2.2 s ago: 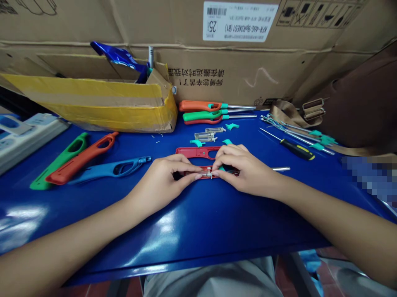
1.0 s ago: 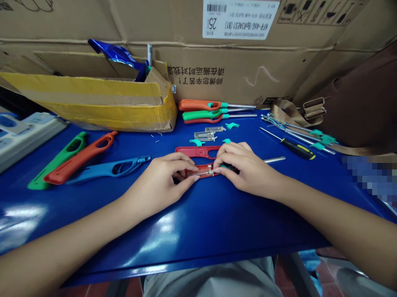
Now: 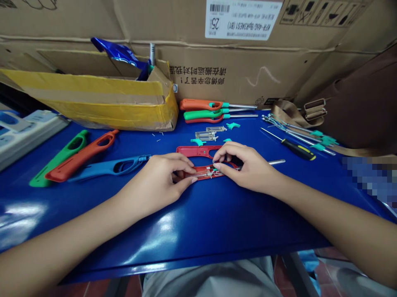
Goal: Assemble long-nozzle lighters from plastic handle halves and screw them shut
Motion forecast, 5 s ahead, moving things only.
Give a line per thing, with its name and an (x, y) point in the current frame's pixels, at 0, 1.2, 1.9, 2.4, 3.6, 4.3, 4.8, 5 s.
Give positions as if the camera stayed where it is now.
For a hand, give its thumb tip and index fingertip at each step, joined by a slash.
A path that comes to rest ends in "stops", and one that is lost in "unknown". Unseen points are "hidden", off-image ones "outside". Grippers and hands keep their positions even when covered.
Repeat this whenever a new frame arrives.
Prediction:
red lighter body with metal nozzle: (208, 172) (207, 173) (216, 170) (212, 171) (211, 170) stops
left hand: (197, 177)/(199, 178) (198, 176)/(203, 177) (200, 181)/(213, 172) stops
right hand: (217, 165)/(215, 165) (213, 168)/(217, 170) (230, 164)/(228, 167) (232, 171)/(229, 175) (227, 175)/(225, 178) (226, 176)/(219, 178) (229, 174)/(221, 178) (228, 175)/(223, 180)

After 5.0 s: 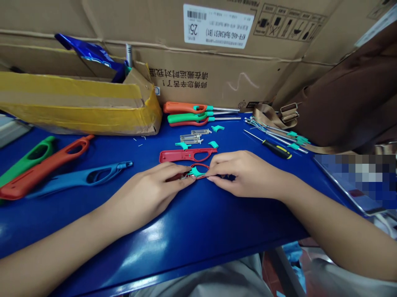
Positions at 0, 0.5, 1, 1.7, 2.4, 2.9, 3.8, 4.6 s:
right hand: (212, 179)/(208, 183) (213, 178)/(209, 180) (211, 178)/(207, 180) (211, 188)/(202, 185) (210, 189)/(211, 194) (210, 190)/(204, 188) (208, 189)/(209, 195) (210, 187)/(219, 196)

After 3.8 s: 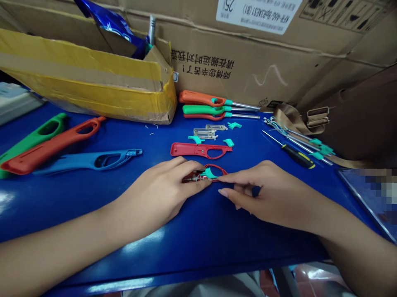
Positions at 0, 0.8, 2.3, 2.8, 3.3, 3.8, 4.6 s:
red plastic handle cover half: (200, 150) (200, 150) (207, 150) (206, 167) stops
left hand: (194, 186)/(213, 181) (196, 186)/(211, 180) (184, 157)/(199, 139) (191, 176)/(197, 165) stops
right hand: (223, 191)/(223, 197) (224, 188)/(233, 200) (232, 149)/(234, 150) (220, 182)/(213, 164) (217, 182)/(211, 166) stops

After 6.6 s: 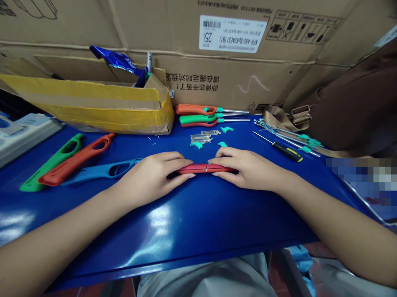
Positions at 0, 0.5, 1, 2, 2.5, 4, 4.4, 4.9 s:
red lighter body with metal nozzle: (207, 171) (207, 171) (207, 168) (205, 166) (200, 171) (195, 173) (195, 174) (199, 169)
red plastic handle cover half: (203, 167) (203, 167) (203, 164) (201, 161) (197, 166) (192, 170) (192, 171) (196, 165)
right hand: (218, 174)/(208, 167) (217, 173)/(207, 168) (220, 179)/(210, 163) (231, 166)/(231, 169) (227, 169)/(224, 171) (219, 175)/(219, 177) (219, 173)/(221, 179) (220, 170)/(224, 169)

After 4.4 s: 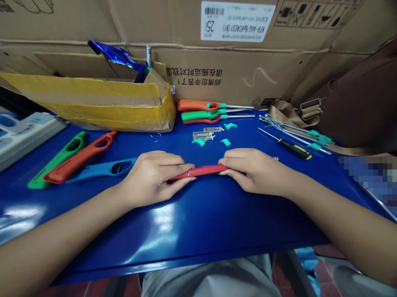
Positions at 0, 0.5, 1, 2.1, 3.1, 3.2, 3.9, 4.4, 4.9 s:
red lighter body with metal nozzle: (197, 172) (201, 167) (202, 163) (207, 155) (208, 167) (207, 168) (208, 156) (207, 151) (211, 160)
red plastic handle cover half: (194, 169) (198, 163) (198, 159) (204, 151) (204, 163) (204, 165) (203, 161) (202, 157) (207, 164)
left hand: (194, 178)/(197, 170) (197, 176)/(199, 164) (194, 172)/(197, 162) (186, 166)/(190, 155) (197, 178)/(201, 165) (197, 180)/(201, 166) (193, 163)/(192, 164) (189, 154)/(187, 163) (194, 159)/(198, 158)
right hand: (222, 172)/(223, 177) (223, 168)/(226, 167) (227, 163)/(229, 163) (232, 156)/(234, 157) (226, 164)/(218, 157) (224, 173)/(215, 161) (230, 161)/(241, 168) (228, 162)/(234, 167) (232, 161)/(228, 160)

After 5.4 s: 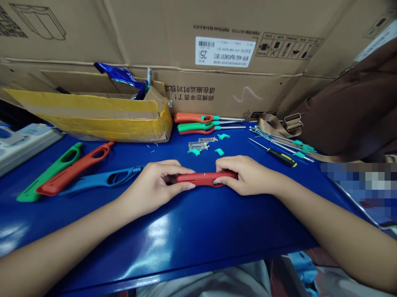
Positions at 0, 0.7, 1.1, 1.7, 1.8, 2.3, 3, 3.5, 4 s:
red lighter body with metal nozzle: (207, 180) (206, 179) (203, 177) (187, 172) (189, 164) (189, 160) stops
red plastic handle cover half: (203, 175) (203, 183) (199, 181) (184, 176) (186, 168) (185, 165) stops
small teal plastic nozzle collar: (220, 152) (220, 152) (222, 153) (248, 146) (253, 143) (253, 126) (253, 122) (275, 113) (280, 112)
left hand: (197, 185)/(198, 176) (192, 185)/(196, 172) (190, 184)/(191, 173) (187, 179)/(187, 170) (186, 170)/(185, 172) (194, 166)/(184, 179) (187, 168)/(182, 174) (182, 172)/(183, 169) (180, 171)/(181, 167)
right hand: (215, 180)/(221, 181) (260, 137)/(258, 135) (220, 161)/(216, 156) (249, 148)/(246, 146) (251, 145)/(250, 144) (248, 122)/(251, 127) (254, 120)/(252, 124) (277, 112)/(267, 117) (277, 113)/(269, 112)

